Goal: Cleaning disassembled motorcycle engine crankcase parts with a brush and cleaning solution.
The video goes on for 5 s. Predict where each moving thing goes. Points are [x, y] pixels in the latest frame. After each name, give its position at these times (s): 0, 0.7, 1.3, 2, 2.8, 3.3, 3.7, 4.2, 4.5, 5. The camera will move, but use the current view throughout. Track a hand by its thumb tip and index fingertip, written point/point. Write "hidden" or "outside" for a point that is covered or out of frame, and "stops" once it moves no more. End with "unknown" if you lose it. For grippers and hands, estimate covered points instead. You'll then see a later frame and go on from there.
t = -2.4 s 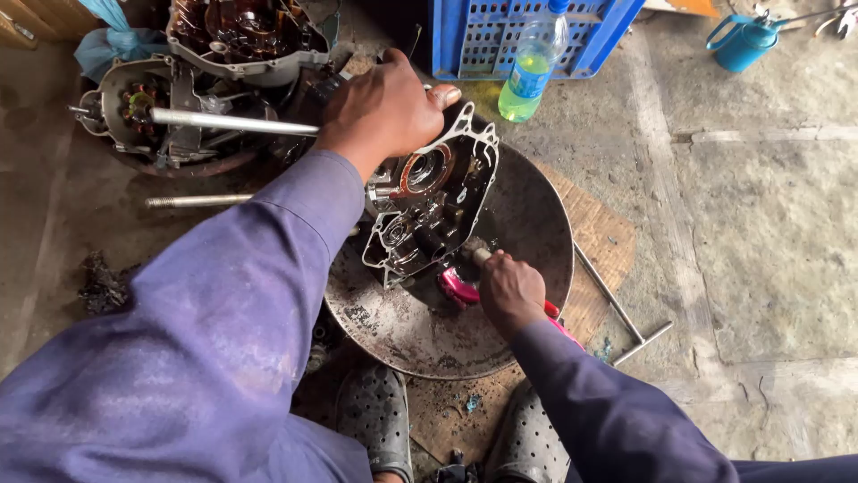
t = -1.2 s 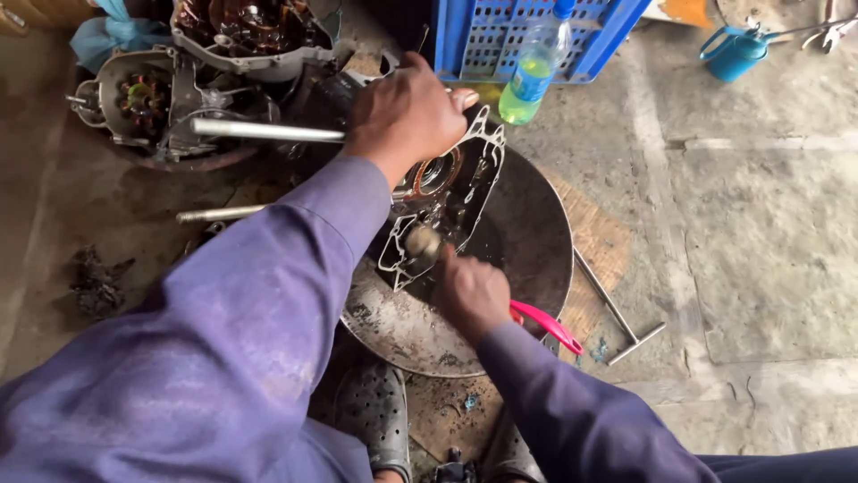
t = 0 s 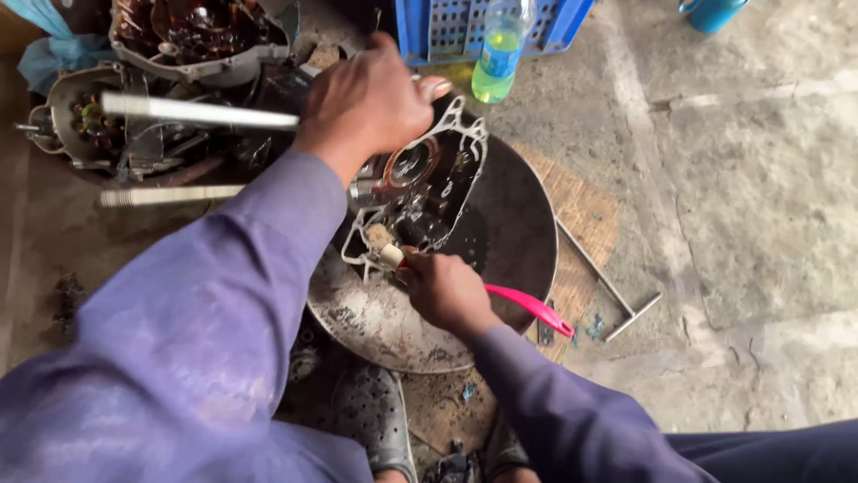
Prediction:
metal crankcase half with long studs: [418, 181] [407, 190] [416, 187] [425, 202] [435, 210] [441, 206] [438, 213] [431, 210] [431, 217] [427, 211]
round brush with red handle: [401, 262] [417, 256] [471, 265] [512, 253] [526, 260] stops
pink scrub brush: [512, 295] [512, 295] [512, 295] [512, 295] [476, 257] [438, 272] [422, 279] [429, 278] [420, 278] [415, 277]
left hand: [437, 81]/[378, 65] [404, 96]/[351, 75] [427, 108]/[375, 73] [445, 129]/[377, 78] [449, 155]/[380, 115] [446, 160]/[382, 128] [439, 167]/[379, 132] [415, 154]/[357, 127] [422, 154]/[367, 129] [429, 149]/[369, 123]
right hand: [402, 268]/[400, 253] [422, 265]/[417, 254] [461, 266]/[479, 259] [466, 294]/[489, 271] [479, 273]/[478, 280] [437, 276]/[429, 269] [425, 290]/[411, 281] [423, 289]/[412, 280] [421, 289]/[409, 278] [419, 303]/[413, 301]

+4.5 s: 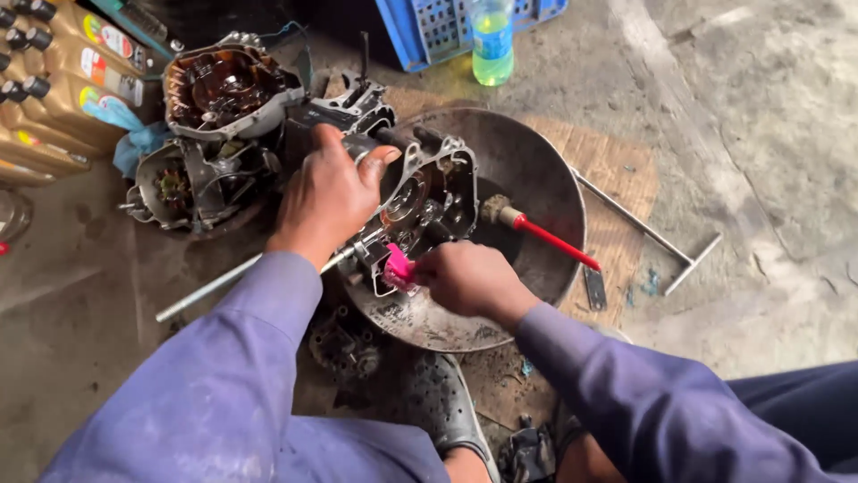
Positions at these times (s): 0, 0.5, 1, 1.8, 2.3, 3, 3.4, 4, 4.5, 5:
metal crankcase half with long studs: [416, 208] [409, 203] [407, 205] [409, 194] [416, 189] [415, 198] [407, 207] [396, 205] [393, 211] [390, 198]
pink scrub brush: [405, 271] [410, 269] [445, 274] [446, 275] [424, 288] [409, 296] [389, 272] [411, 291] [480, 251] [450, 236]
left hand: [387, 151]/[333, 142] [390, 144]/[332, 136] [384, 153]/[330, 142] [405, 138]/[338, 108] [417, 128]/[359, 103] [409, 137]/[364, 128] [365, 136]/[329, 142] [369, 123]/[321, 134] [360, 110]/[306, 128] [345, 99]/[294, 121]
right hand: [428, 278]/[417, 270] [435, 291]/[431, 291] [453, 284]/[470, 283] [431, 258]/[436, 278] [410, 262]/[401, 270] [389, 271]/[390, 272] [404, 295]/[396, 291] [431, 295]/[415, 291] [480, 278]/[486, 280] [464, 251]/[461, 239]

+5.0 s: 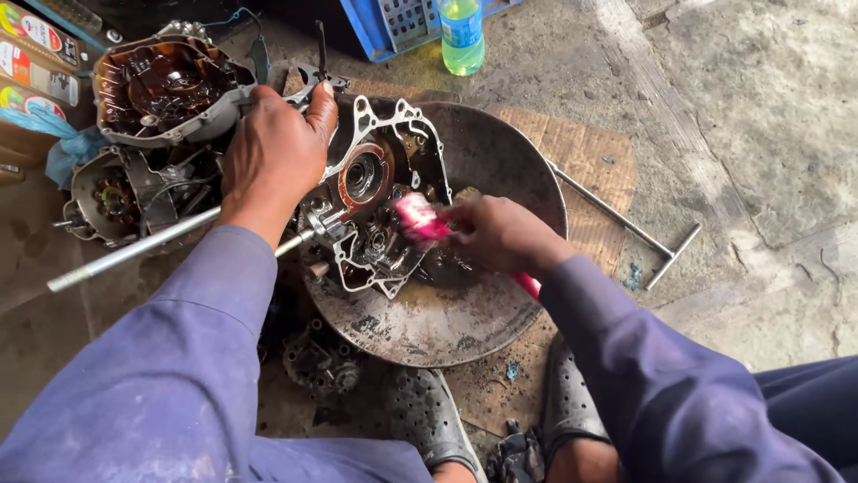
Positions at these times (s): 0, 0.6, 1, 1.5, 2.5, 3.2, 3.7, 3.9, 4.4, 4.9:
metal crankcase half with long studs: [375, 190] [380, 188] [373, 181] [367, 185] [364, 186] [366, 180] [361, 172] [363, 177] [371, 173] [364, 181]
pink scrub brush: [440, 228] [398, 246] [380, 204] [391, 216] [392, 204] [372, 238] [382, 210] [396, 195] [398, 206] [477, 227]
left hand: [326, 86]/[272, 111] [311, 91]/[266, 126] [310, 87]/[272, 118] [292, 89]/[258, 137] [293, 89]/[261, 131] [281, 83]/[259, 125] [274, 80]/[268, 141] [285, 79]/[258, 132] [294, 77]/[262, 114] [288, 77]/[254, 118]
right hand: [452, 244]/[449, 233] [410, 247]/[407, 242] [395, 221]/[398, 221] [405, 227]/[402, 222] [398, 223]/[400, 224] [390, 243]/[389, 231] [394, 233]/[400, 234] [399, 217]/[407, 216] [411, 237]/[413, 227] [470, 238]/[478, 242]

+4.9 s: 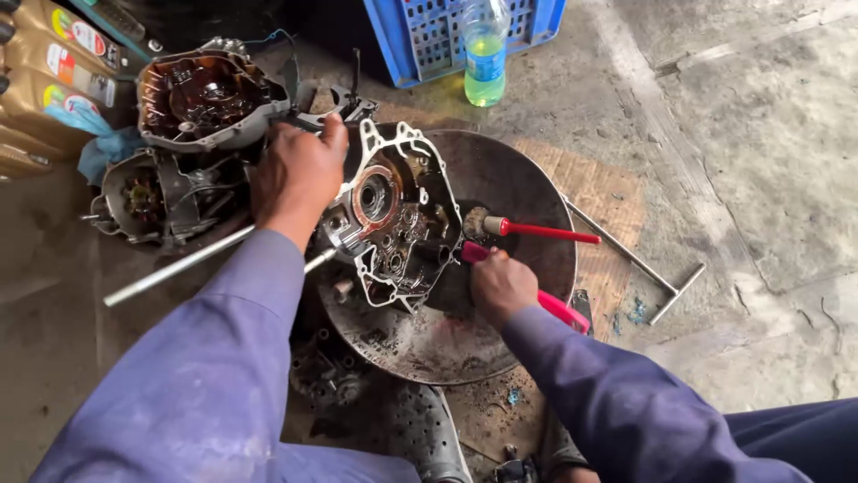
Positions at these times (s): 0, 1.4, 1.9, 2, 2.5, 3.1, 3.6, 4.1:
pink scrub brush: [491, 262] [426, 251] [470, 264] [471, 262] [515, 257] [496, 275] [495, 297] [483, 271]
left hand: [334, 114]/[295, 147] [332, 117]/[312, 158] [326, 110]/[306, 163] [326, 114]/[303, 158] [333, 111]/[311, 150] [349, 106]/[302, 133] [352, 103]/[316, 133] [338, 111]/[291, 140]
right hand: [483, 272]/[490, 276] [433, 260]/[427, 249] [465, 250]/[457, 241] [465, 250]/[457, 237] [524, 277]/[510, 267] [511, 287]/[513, 288] [514, 312]/[504, 291] [499, 289]/[496, 272]

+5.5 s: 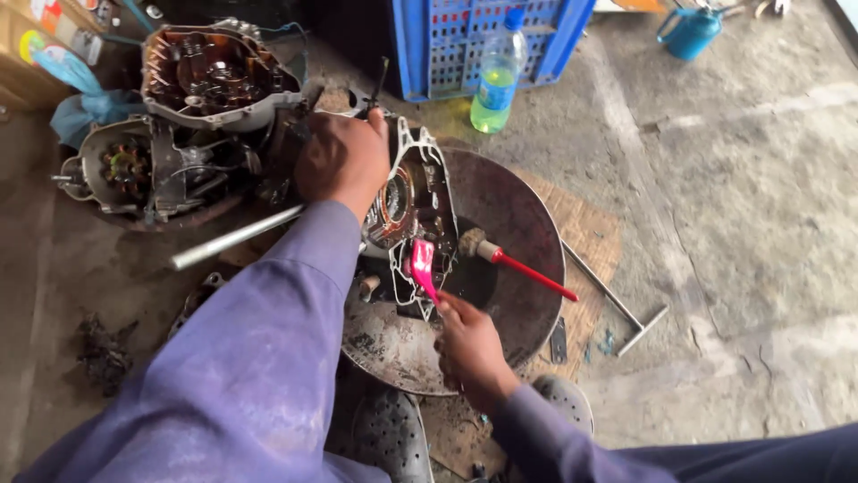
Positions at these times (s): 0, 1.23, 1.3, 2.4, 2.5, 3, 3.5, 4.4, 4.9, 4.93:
pink scrub brush: [432, 288] [437, 251] [436, 271] [479, 314] [494, 316] [459, 274] [434, 269] [437, 272] [444, 292] [448, 289]
right hand: [447, 296]/[440, 292] [448, 267]/[437, 261] [451, 276]/[439, 270] [498, 326]/[492, 316] [512, 324]/[505, 317] [475, 295]/[461, 285] [449, 280]/[439, 279] [449, 283]/[441, 275] [468, 296]/[459, 286] [466, 290]/[456, 281]

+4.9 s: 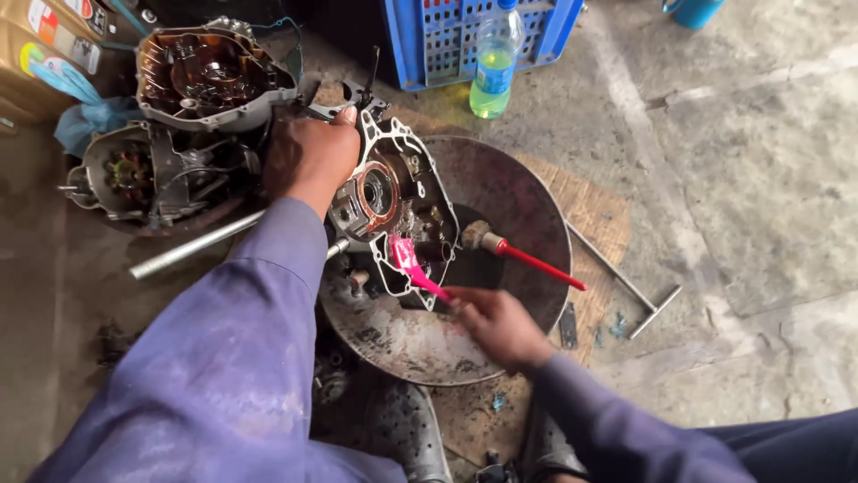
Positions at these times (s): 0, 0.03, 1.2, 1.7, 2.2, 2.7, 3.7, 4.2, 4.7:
metal crankcase half with long studs: [394, 205] [396, 206] [398, 207] [397, 207] [399, 214] [399, 207] [399, 205] [410, 210] [413, 209]
pink scrub brush: [434, 288] [438, 285] [404, 271] [402, 261] [423, 237] [419, 278] [432, 268] [482, 277] [493, 276]
left hand: [350, 111]/[298, 139] [350, 112]/[298, 138] [361, 115]/[291, 133] [360, 112]/[299, 138] [365, 113]/[303, 138] [357, 114]/[297, 143] [363, 105]/[303, 129] [401, 104]/[337, 108] [408, 103]/[356, 117]
right hand: [458, 292]/[449, 282] [456, 286]/[446, 278] [415, 280]/[405, 271] [412, 270]/[400, 275] [428, 242]/[413, 253] [425, 285]/[422, 275] [438, 280]/[433, 273] [488, 289]/[493, 303] [497, 280]/[496, 289]

